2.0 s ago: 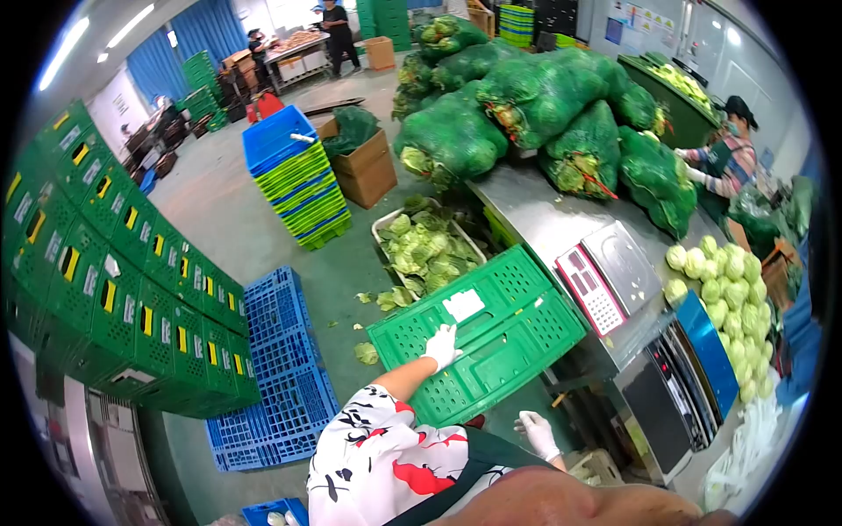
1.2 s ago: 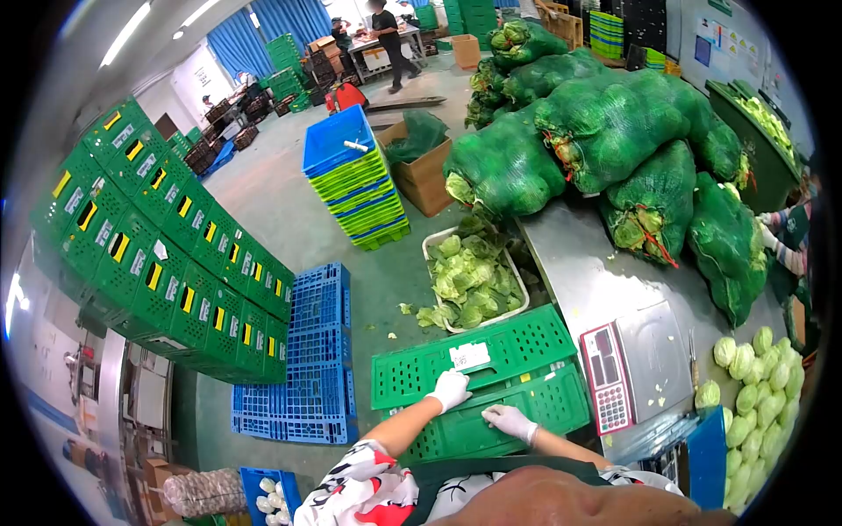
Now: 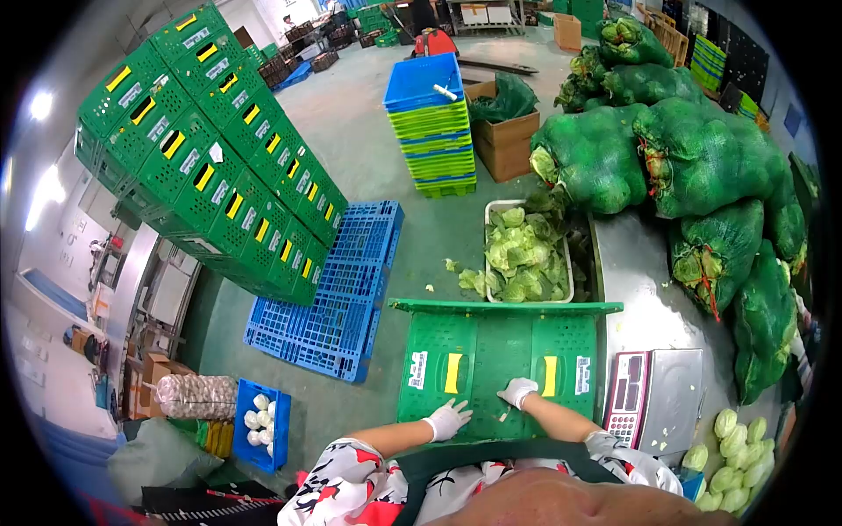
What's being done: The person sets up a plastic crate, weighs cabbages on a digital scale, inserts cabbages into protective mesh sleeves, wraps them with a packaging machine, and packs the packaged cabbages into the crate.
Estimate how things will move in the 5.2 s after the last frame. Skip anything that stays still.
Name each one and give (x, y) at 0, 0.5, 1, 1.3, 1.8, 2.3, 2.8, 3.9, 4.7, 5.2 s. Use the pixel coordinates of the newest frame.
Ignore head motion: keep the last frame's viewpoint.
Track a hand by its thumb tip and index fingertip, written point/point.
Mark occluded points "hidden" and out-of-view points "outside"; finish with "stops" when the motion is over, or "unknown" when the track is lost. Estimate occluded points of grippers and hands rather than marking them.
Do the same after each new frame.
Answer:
green folding plastic crate: (500, 371) (500, 377) (489, 370) (500, 371) (506, 373) (540, 368) stops
pale green cabbage: hidden hidden hidden hidden hidden hidden hidden hidden (712, 460) (688, 404)
left hand: (453, 434)/(469, 418) (469, 424)/(471, 419) (403, 397)/(394, 398) (405, 396)/(399, 394) (445, 432)/(448, 420) (523, 464)/(548, 447) outside unknown
right hand: (497, 389)/(513, 389) (519, 382)/(535, 371) (538, 376)/(548, 371) (620, 374)/(632, 374) (606, 423)/(626, 407) outside unknown

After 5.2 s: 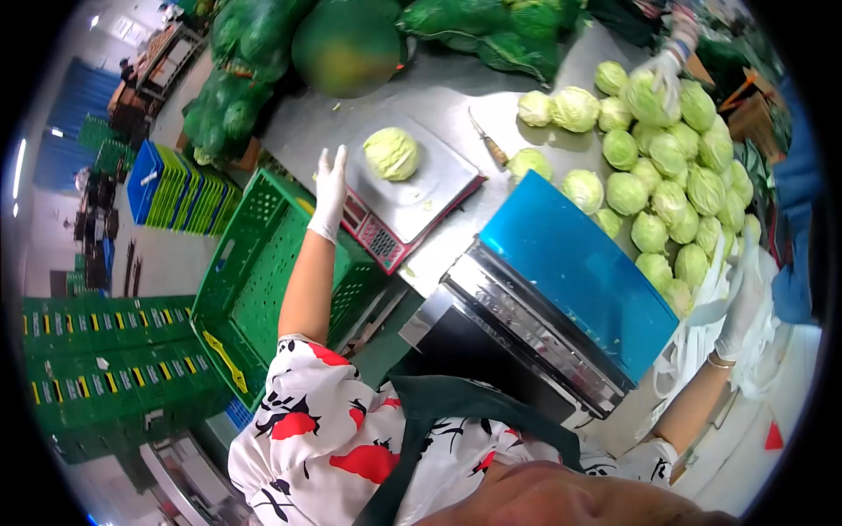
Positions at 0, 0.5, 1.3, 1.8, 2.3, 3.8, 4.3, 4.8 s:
pale green cabbage: (391, 154) (391, 154) (397, 161) (548, 246) (574, 287) (572, 278) (572, 278) (573, 267)
small pale green cabbage: (534, 108) (534, 108) (528, 97) (614, 296) (607, 323) (607, 323) (607, 323) (607, 313)
white foam mesh sleeve: (730, 283) (580, 139) (530, 123) (575, 217) (614, 378) (497, 401) (551, 349) (593, 289)
left hand: (341, 151)/(324, 152) (308, 146)/(285, 128) (395, 182)/(391, 126) (549, 253)/(545, 199) (576, 302)/(594, 249) (520, 376)/(534, 386) (528, 313)/(536, 307) (581, 225)/(585, 236)
right hand: (746, 262)/(747, 243) (575, 123)/(574, 103) (523, 111)/(538, 86) (596, 309)/(642, 282) (648, 361)/(664, 350) (537, 421)/(533, 402) (600, 370)/(597, 383) (643, 308)/(627, 305)

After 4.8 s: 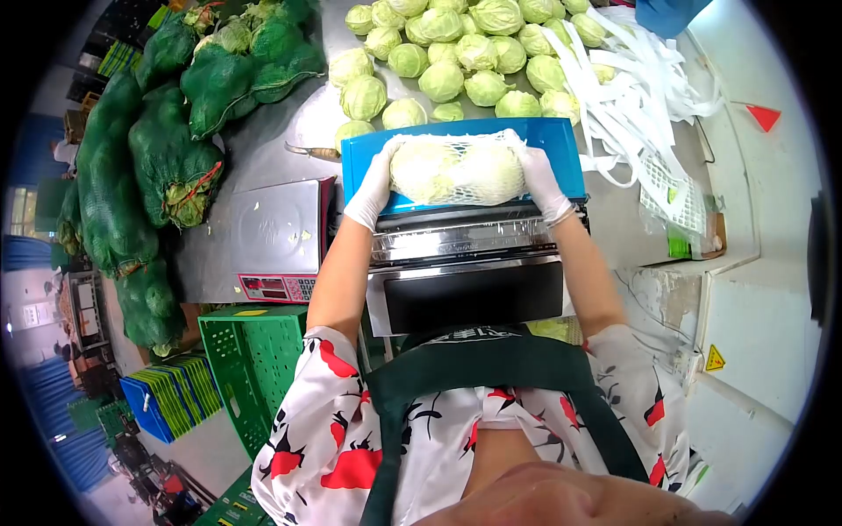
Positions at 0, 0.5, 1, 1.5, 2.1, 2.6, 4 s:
pale green cabbage: (424, 171) (444, 175) (446, 180) (446, 180) (436, 155) (454, 311) (507, 337)
small pale green cabbage: (492, 172) (500, 170) (500, 170) (500, 170) (496, 157) (509, 310) hidden
white foam mesh sleeve: (457, 168) (470, 162) (470, 172) (470, 172) (464, 155) (479, 308) (506, 338)
clear plastic wrap film: hidden hidden hidden (483, 245) (469, 175) (476, 305) (511, 333)
left hand: (396, 139)/(414, 142) (414, 152)/(389, 110) (405, 190)/(375, 161) (400, 267)/(406, 258) (442, 176)/(418, 134) (432, 310)/(440, 301) (428, 336)/(453, 334)
right hand: (506, 139)/(498, 151) (534, 139)/(527, 104) (523, 164)/(541, 140) (555, 241)/(549, 239) (497, 179)/(505, 131) (518, 291)/(501, 293) (591, 279)/(580, 278)

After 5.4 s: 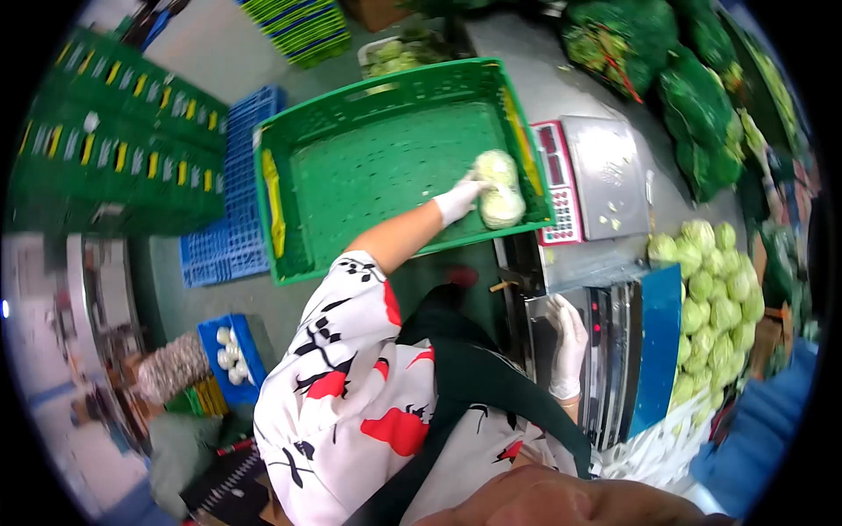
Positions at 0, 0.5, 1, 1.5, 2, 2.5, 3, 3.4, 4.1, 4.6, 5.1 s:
pale green cabbage: (501, 206) (487, 189) stops
metal rod with white T-handle: hidden hidden hidden hidden outside outside outside outside outside (152, 138) (159, 307)
left hand: (496, 182)/(489, 167) (403, 357)/(400, 332) (289, 348)/(288, 326) (200, 287)/(200, 271) (190, 185)/(192, 171) (203, 117)/(208, 106) outside outside outside (140, 114)/(153, 127) (185, 250)/(187, 252)
right hand: (566, 309)/(557, 297) (455, 331)/(447, 316) (289, 280)/(291, 265) (227, 210)/(232, 194) (243, 94)/(252, 83) (249, 38)/(260, 28) (242, 34)/(253, 31) (253, 34)/(265, 36) (215, 72)/(231, 73) (124, 212)/(143, 207) (142, 352)/(150, 355)

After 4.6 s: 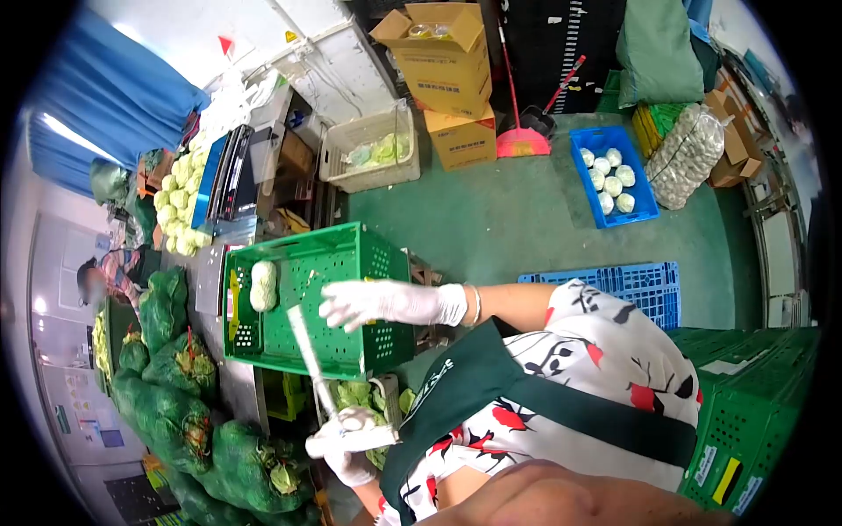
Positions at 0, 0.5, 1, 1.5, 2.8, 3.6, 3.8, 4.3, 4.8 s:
metal rod with white T-handle: (322, 388) (447, 190) (420, 108) (403, 87) hidden hidden hidden hidden hidden
left hand: (344, 449)/(360, 426) (346, 251)/(371, 254) (332, 178)/(341, 185) (355, 143)/(361, 146) (321, 154)/(324, 161) (183, 208)/(179, 218) (185, 205)/(174, 219) (180, 218)/(175, 227) (195, 208)/(181, 222)
right hand: (361, 302)/(328, 296) (525, 123)/(506, 124) (441, 81)/(434, 89) (405, 96)/(414, 102) (368, 124)/(370, 127) (230, 121)/(233, 120) (231, 135)/(232, 131) (213, 121)/(214, 119) (194, 128)/(191, 129)

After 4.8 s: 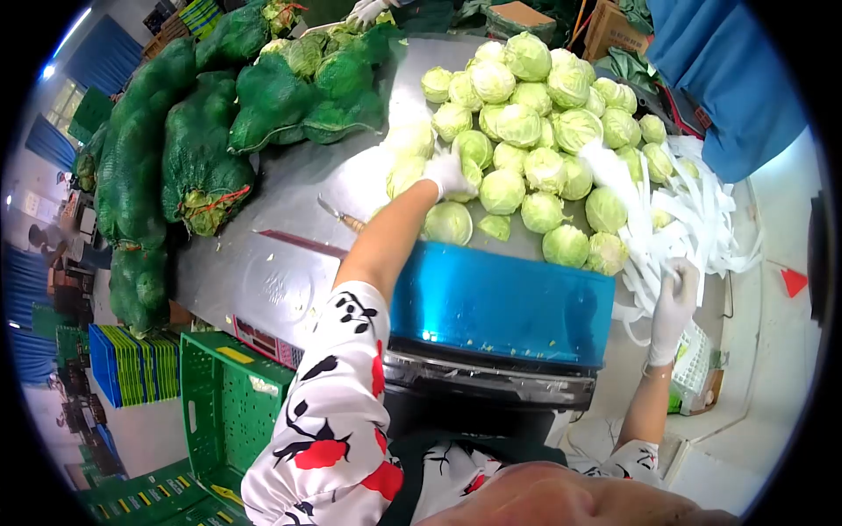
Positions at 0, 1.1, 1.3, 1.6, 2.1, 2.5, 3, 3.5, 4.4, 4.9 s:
pale green leafy cabbage: (460, 178) (277, 284) (277, 284) (277, 284) (273, 279) (264, 285) (243, 316) (205, 372) (246, 307) (444, 323)
round green cabbage: (408, 178) (408, 178) (408, 178) (408, 178) (408, 178) (408, 178) (332, 201) (258, 296) (273, 291) (504, 330)
white foam mesh sleeve: (629, 204) (489, 218) (488, 203) (488, 198) (482, 204) (481, 206) (388, 216) (312, 269) (351, 343) (525, 417)
left hand: (471, 194)/(450, 140) (246, 322)/(206, 307) (213, 351)/(180, 343) (222, 341)/(193, 331) (288, 288)/(245, 272) (264, 287)/(245, 277) (233, 320)/(229, 310) (200, 380)/(189, 369) (268, 316)/(226, 297) (467, 344)/(431, 286)
right hand: (671, 278)/(674, 262) (464, 154)/(480, 125) (460, 161)/(474, 117) (458, 157)/(478, 134) (444, 164)/(467, 134) (439, 157)/(463, 155) (334, 200)/(343, 191) (248, 260)/(256, 224) (283, 306)/(280, 264) (495, 351)/(519, 300)

